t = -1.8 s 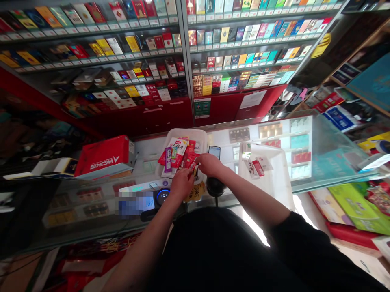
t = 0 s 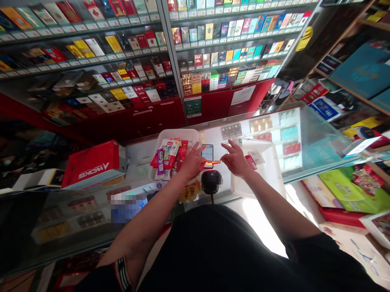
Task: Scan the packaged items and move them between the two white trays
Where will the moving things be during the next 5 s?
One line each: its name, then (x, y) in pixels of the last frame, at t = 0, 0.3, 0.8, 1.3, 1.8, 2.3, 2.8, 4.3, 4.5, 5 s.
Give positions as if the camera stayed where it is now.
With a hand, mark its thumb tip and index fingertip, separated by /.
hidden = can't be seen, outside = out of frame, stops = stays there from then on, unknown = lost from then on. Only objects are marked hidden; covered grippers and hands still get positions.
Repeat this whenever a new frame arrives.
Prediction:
small yellow and black packet: (211, 163) (215, 163) (224, 162) (245, 175) (247, 180) (245, 181) stops
long purple candy pack: (161, 161) (161, 161) (161, 161) (161, 161) (161, 161) (161, 161) (161, 161) (170, 162) (181, 162) (201, 162)
left hand: (205, 163)/(205, 166) (206, 164)/(206, 167) (215, 161)/(215, 166) (239, 180)/(239, 181) (245, 190)/(244, 189) (203, 177)/(204, 176) (153, 172)/(156, 168) (157, 163)/(159, 157) (168, 165)/(168, 162) (185, 162)/(187, 163)
right hand: (223, 159)/(221, 162) (224, 161)/(223, 164) (235, 160)/(232, 162) (254, 171)/(249, 172) (251, 174)/(246, 172) (220, 164)/(217, 164) (173, 170)/(175, 172) (185, 163)/(183, 165) (197, 159)/(195, 161) (217, 160)/(214, 162)

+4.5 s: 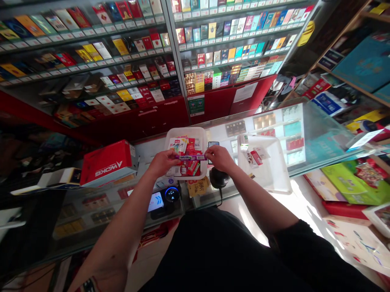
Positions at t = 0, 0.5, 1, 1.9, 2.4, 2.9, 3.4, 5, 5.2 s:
long purple candy pack: (191, 157) (211, 158) (213, 161) (237, 154) (253, 163) (254, 167) (253, 175) hidden hidden
left hand: (180, 161)/(179, 159) (195, 157)/(197, 159) (197, 160)/(199, 161) (218, 156)/(219, 157) (244, 174)/(244, 175) (248, 182)/(249, 181) (243, 175)/(243, 175) (183, 162)/(176, 157) (181, 162)/(176, 157)
right hand: (207, 154)/(205, 157) (225, 155)/(222, 157) (225, 159)/(222, 160) (246, 152)/(243, 153) (257, 155)/(253, 155) (256, 160)/(252, 160) (250, 152)/(247, 152) (181, 150)/(179, 147) (182, 148)/(183, 148)

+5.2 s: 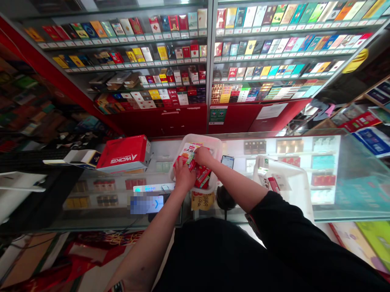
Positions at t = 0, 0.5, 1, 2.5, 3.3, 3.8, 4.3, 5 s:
light green gum pack: (191, 157) (207, 156) (225, 164) (257, 182) (280, 208) (267, 214) stops
left hand: (192, 170)/(188, 163) (201, 168)/(202, 162) (217, 175)/(219, 164) (258, 203)/(252, 181) (289, 250)/(281, 213) outside outside/(287, 227) (200, 183)/(196, 180)
right hand: (196, 155)/(197, 156) (216, 155)/(212, 156) (237, 168)/(231, 163) (275, 190)/(264, 183) (297, 214)/(285, 207) unknown

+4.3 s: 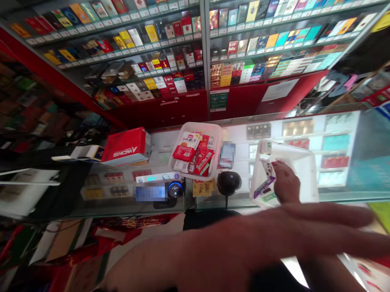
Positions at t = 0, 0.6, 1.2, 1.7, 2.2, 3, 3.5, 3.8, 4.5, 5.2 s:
long red snack stick: (204, 161) (204, 161) (204, 159) (203, 153) (209, 155) (225, 159) (226, 159) (230, 159) (276, 181) (269, 179)
left hand: (273, 286)/(276, 212) (199, 171)/(196, 168) (197, 169)/(197, 166) (191, 165)/(193, 166) (194, 157)/(196, 158) (210, 154)/(209, 158) (212, 155)/(210, 158) (215, 153)/(215, 156) (262, 186)/(259, 186) (263, 198)/(265, 194)
right hand: (279, 166)/(271, 164) (212, 150)/(209, 149) (211, 153)/(208, 151) (214, 149)/(212, 151) (225, 152)/(224, 154) (241, 160)/(238, 163) (243, 161)/(240, 163) (248, 161)/(245, 163) (288, 175)/(286, 176) (276, 172)/(271, 173)

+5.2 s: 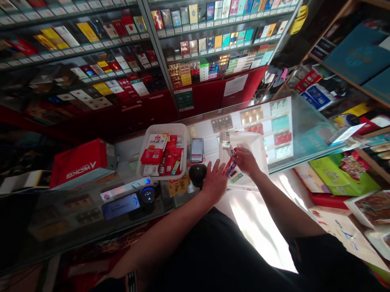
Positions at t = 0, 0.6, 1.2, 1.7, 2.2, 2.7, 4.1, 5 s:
green and blue gum pack: (175, 168) (175, 168) (175, 168) (174, 168) (173, 165) (183, 157) (196, 153) (195, 155)
left hand: (227, 182)/(228, 178) (191, 178)/(192, 176) (169, 176)/(169, 176) (171, 174)/(171, 174) (168, 170)/(168, 169) (175, 161)/(177, 158) (189, 152)/(189, 147) (185, 157)/(189, 154)
right hand: (235, 157)/(232, 159) (210, 156)/(209, 158) (175, 169)/(175, 163) (175, 170)/(174, 164) (176, 161)/(176, 160) (188, 156)/(187, 155) (203, 152)/(203, 151) (206, 158)/(200, 155)

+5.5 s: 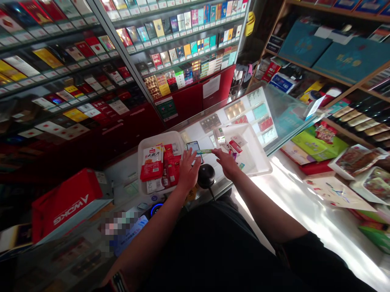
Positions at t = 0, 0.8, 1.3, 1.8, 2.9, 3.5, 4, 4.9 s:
green and blue gum pack: (205, 152) (238, 155) (240, 160) hidden (233, 169) (233, 169) (233, 169) hidden
red and white snack pouch: (152, 163) (152, 163) (152, 163) (152, 163) (152, 163) (154, 163) (155, 161) (183, 148)
left hand: (199, 158)/(199, 152) (246, 173)/(238, 157) (252, 183)/(243, 166) (221, 174)/(220, 164) (153, 176)/(146, 170) (153, 176)/(147, 174) (144, 170)/(143, 170) (171, 155)/(172, 158)
right hand: (216, 153)/(209, 150) (251, 145)/(240, 151) (244, 152)/(239, 156) (218, 144)/(218, 151) (162, 164)/(163, 168) (154, 162)/(159, 163) (158, 161)/(159, 164) (191, 150)/(188, 151)

